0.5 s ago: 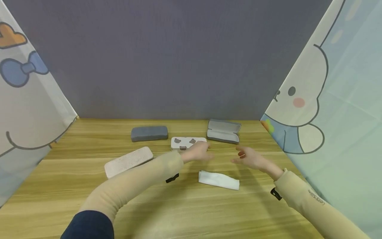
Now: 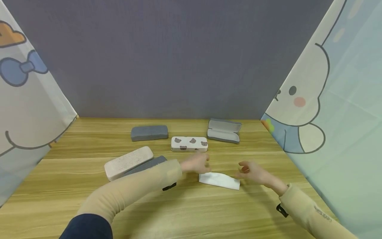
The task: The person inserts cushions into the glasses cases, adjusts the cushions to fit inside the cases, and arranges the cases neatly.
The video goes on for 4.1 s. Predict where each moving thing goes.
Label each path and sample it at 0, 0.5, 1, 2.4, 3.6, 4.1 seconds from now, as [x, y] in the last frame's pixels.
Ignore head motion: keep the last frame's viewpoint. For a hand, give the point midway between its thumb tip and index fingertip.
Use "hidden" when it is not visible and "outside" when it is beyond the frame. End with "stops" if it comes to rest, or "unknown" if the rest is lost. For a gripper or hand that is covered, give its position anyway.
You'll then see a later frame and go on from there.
white folded cloth cushion: [219, 180] [219, 179] [219, 179] [225, 159] [228, 134] [228, 131]
left hand: [210, 168] [204, 177] [203, 179] [210, 159] [214, 133] [215, 129]
right hand: [239, 173] [237, 182] [236, 187] [242, 166] [244, 137] [243, 133]

